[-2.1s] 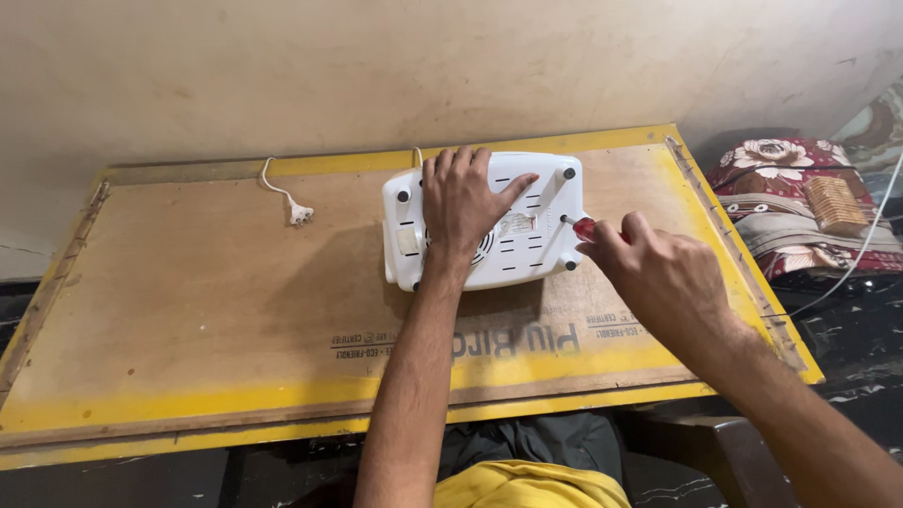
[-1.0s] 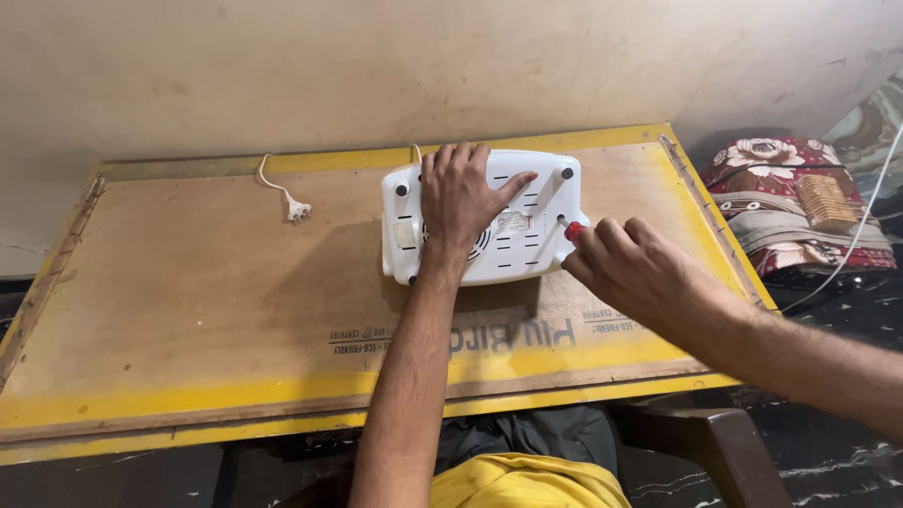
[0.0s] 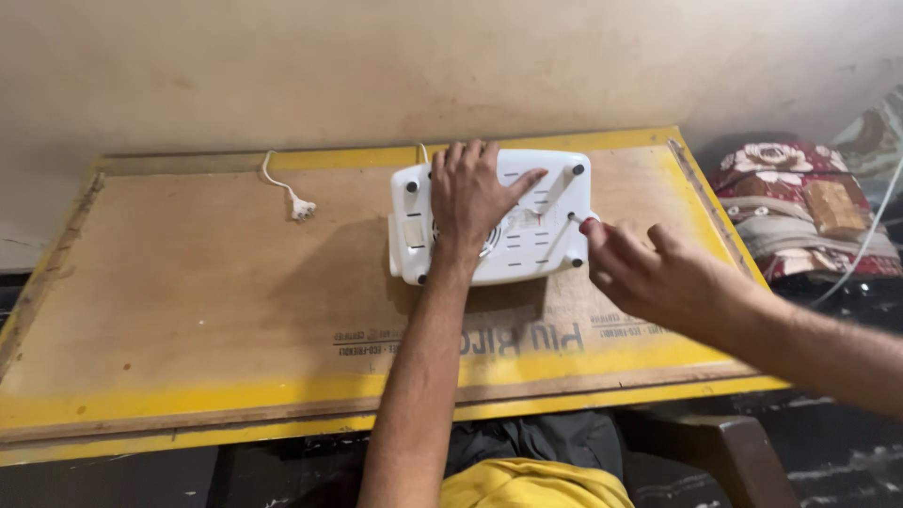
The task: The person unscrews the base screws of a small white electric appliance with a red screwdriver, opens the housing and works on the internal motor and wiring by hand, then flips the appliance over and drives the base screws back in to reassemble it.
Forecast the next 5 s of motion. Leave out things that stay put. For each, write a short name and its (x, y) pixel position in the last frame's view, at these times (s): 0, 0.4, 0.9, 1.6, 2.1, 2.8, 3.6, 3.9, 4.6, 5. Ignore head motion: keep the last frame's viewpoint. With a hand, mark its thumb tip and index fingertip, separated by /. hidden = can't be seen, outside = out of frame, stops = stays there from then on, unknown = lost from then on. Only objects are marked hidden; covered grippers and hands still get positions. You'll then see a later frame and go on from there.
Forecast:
red-handled screwdriver: (591, 229) (593, 230) (597, 233) (602, 238) (605, 246) (593, 248) (590, 245) (590, 237) stops
right hand: (635, 277)/(597, 250) (619, 255)/(611, 226) (634, 272)/(601, 237) (615, 233)/(620, 266) (617, 283)/(614, 222) (592, 282)/(601, 250) (589, 278)/(600, 242) (599, 273)/(592, 243) (602, 280)/(607, 241) (597, 281)/(621, 214)

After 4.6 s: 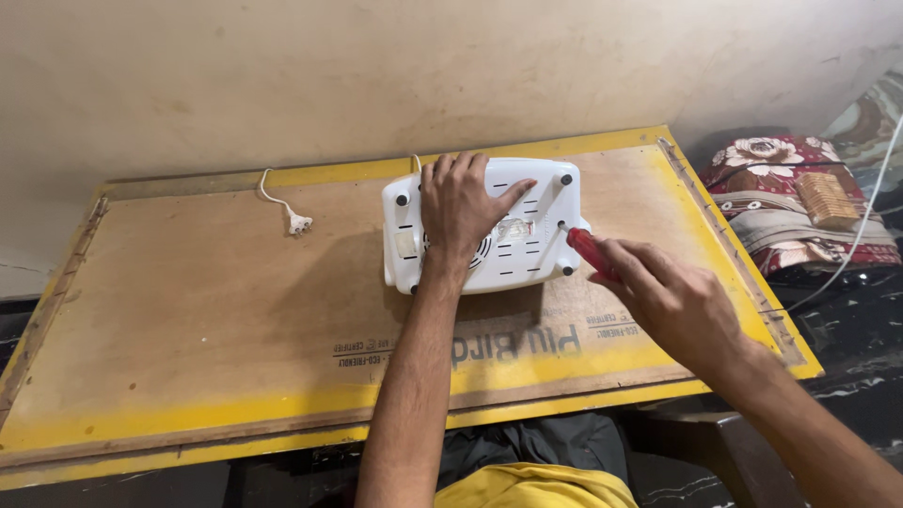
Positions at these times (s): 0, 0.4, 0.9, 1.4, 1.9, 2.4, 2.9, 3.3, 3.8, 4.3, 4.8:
right hand: (597, 282)/(599, 243) (592, 283)/(612, 216) (594, 261)/(625, 235) (608, 262)/(605, 235) (635, 268)/(594, 236) (593, 255)/(636, 248) (610, 245)/(622, 234) (603, 268)/(616, 223) (604, 262)/(640, 246) (617, 253)/(627, 238) (638, 274)/(602, 230)

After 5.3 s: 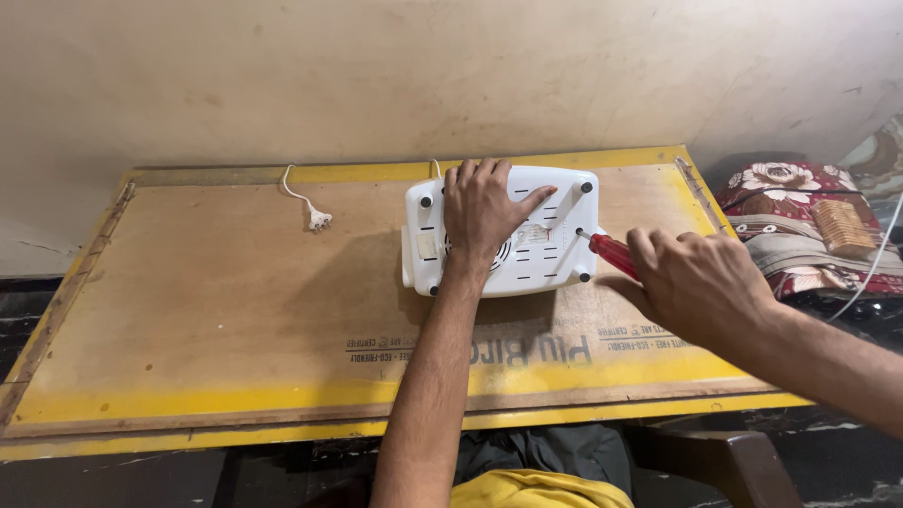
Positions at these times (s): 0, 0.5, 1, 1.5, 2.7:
right hand: (620, 286)/(649, 260) (619, 283)/(640, 258) (649, 288)/(605, 246) (624, 299)/(600, 241) (607, 287)/(622, 260)

